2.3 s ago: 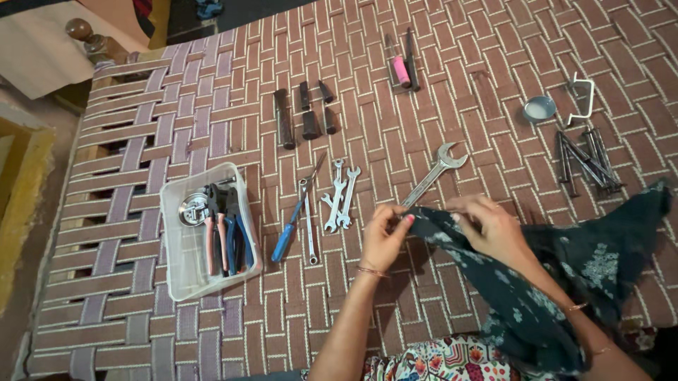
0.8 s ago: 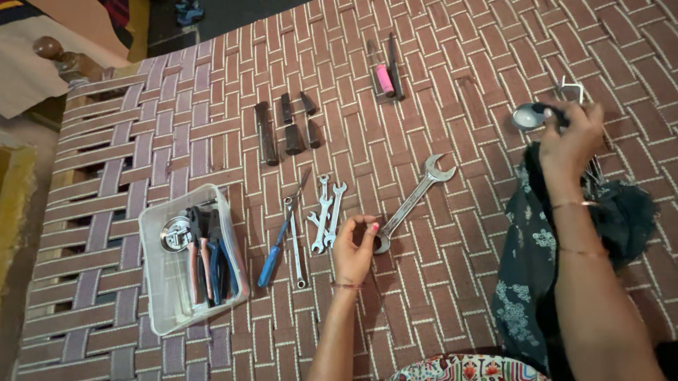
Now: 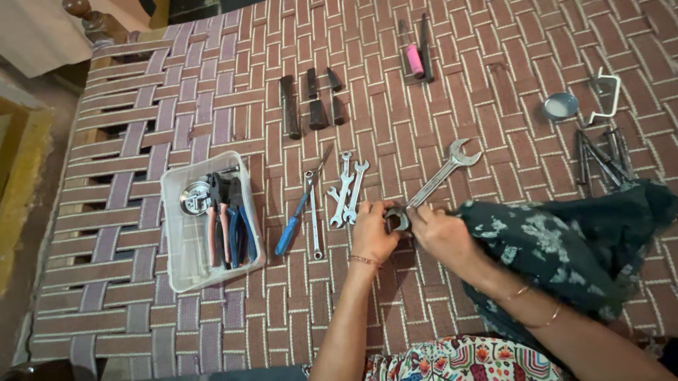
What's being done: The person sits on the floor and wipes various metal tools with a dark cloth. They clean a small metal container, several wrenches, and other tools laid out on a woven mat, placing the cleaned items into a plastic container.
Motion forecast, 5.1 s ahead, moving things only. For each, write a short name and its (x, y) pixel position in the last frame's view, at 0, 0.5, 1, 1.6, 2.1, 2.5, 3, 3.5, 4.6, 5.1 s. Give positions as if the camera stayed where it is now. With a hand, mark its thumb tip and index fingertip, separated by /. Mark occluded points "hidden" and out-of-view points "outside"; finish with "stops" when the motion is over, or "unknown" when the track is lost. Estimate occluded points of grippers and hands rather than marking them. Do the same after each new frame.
dark green floral cloth: (551, 254) (565, 255) (564, 258) (555, 257) (556, 254) (554, 251) (561, 245) (565, 251) (586, 259) (574, 261)
left hand: (405, 233)/(391, 205) (403, 239)/(389, 209) (403, 239)/(389, 210) (398, 233)/(389, 206) (402, 236)/(390, 206) (398, 228)/(390, 204) (405, 238)/(391, 206) (405, 238)/(392, 206) (423, 239)/(405, 203) (407, 240)/(399, 206)
right hand: (427, 217)/(422, 208) (441, 205)/(439, 196) (453, 187)/(445, 169) (405, 237)/(401, 217) (418, 222)/(419, 205) (409, 228)/(406, 207) (402, 202)/(406, 167) (413, 196)/(417, 164) (441, 204)/(440, 193) (454, 201)/(454, 189)

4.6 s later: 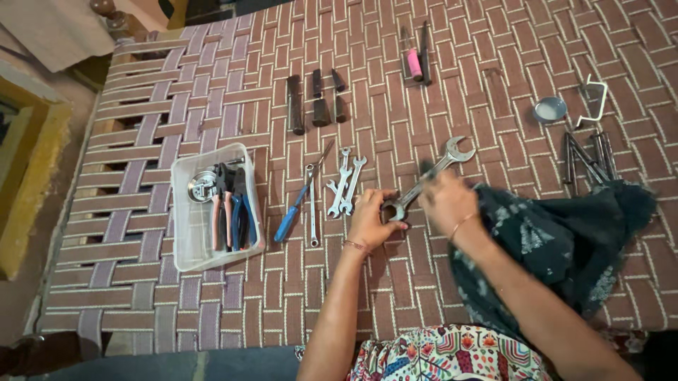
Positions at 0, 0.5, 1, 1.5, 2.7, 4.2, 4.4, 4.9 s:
large silver open-ended wrench: (425, 181) (419, 187) (420, 182) (419, 173) (419, 166) (443, 166) stops
dark green floral cloth: (553, 249) (544, 252) (549, 242) (548, 239) (540, 247) (547, 240) (543, 236) (544, 234)
left hand: (406, 229)/(391, 195) (392, 231)/(386, 199) (393, 226)/(390, 196) (397, 220)/(390, 193) (382, 163)/(396, 177) (416, 205)/(413, 167) (416, 204)/(415, 166) (410, 202)/(409, 158)
right hand: (423, 196)/(424, 186) (437, 195)/(437, 185) (445, 165)/(451, 141) (450, 166)/(454, 142) (466, 140)/(467, 134) (451, 163)/(454, 162) (443, 175)/(445, 170) (422, 190)/(421, 180)

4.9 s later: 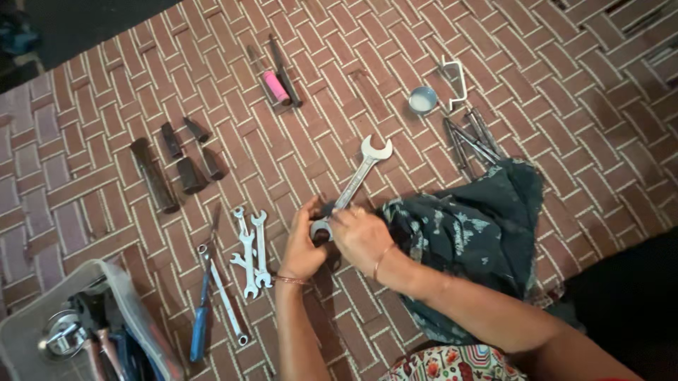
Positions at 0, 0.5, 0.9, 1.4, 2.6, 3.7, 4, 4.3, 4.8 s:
right hand: (343, 228)/(338, 219) (349, 233)/(334, 209) (343, 236)/(336, 222) (351, 215)/(345, 203) (381, 174)/(373, 146) (353, 212)/(349, 199) (362, 207)/(356, 182) (370, 175)/(372, 167) (371, 168)/(370, 152)

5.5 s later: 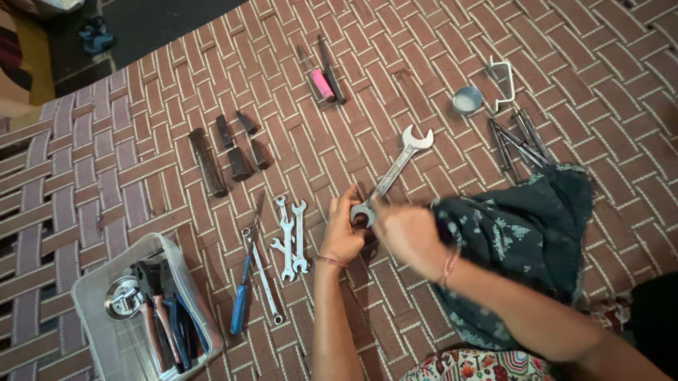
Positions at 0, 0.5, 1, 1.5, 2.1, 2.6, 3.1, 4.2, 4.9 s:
left hand: (360, 231)/(356, 185) (364, 233)/(355, 184) (368, 234)/(356, 187) (369, 233)/(357, 186) (361, 232)/(357, 185) (356, 233)/(357, 185) (356, 231)/(353, 185) (377, 230)/(359, 187) (383, 231)/(358, 187)
right hand: (377, 220)/(376, 196) (377, 226)/(375, 205) (392, 203)/(389, 180) (395, 198)/(397, 173) (385, 224)/(376, 205) (374, 236)/(364, 217) (374, 233)/(363, 215) (379, 211)/(384, 209) (409, 182)/(397, 170)

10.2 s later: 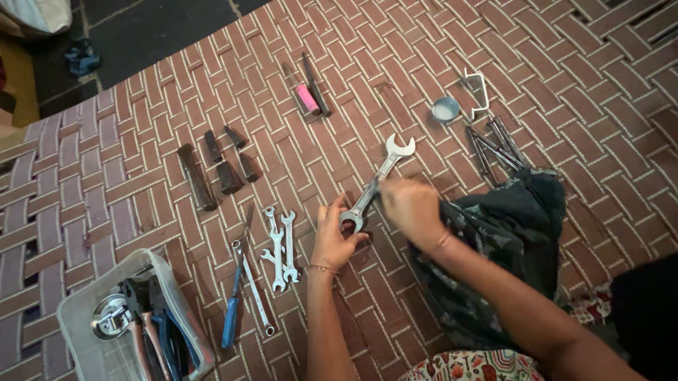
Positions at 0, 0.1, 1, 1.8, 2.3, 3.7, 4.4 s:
large silver open-ended wrench: (374, 186) (374, 185) (378, 187) (383, 180) (383, 182) (351, 181) (354, 187)
left hand: (367, 237)/(344, 194) (367, 237)/(344, 194) (370, 240)/(348, 194) (345, 222)/(340, 193) (351, 221)/(342, 196) (347, 220)/(335, 212) (354, 233)/(336, 216)
right hand: (386, 189)/(385, 186) (394, 170)/(398, 174) (385, 184)/(379, 177) (365, 215)/(358, 205) (369, 215)/(356, 203) (371, 185)/(358, 173) (357, 229)/(347, 199)

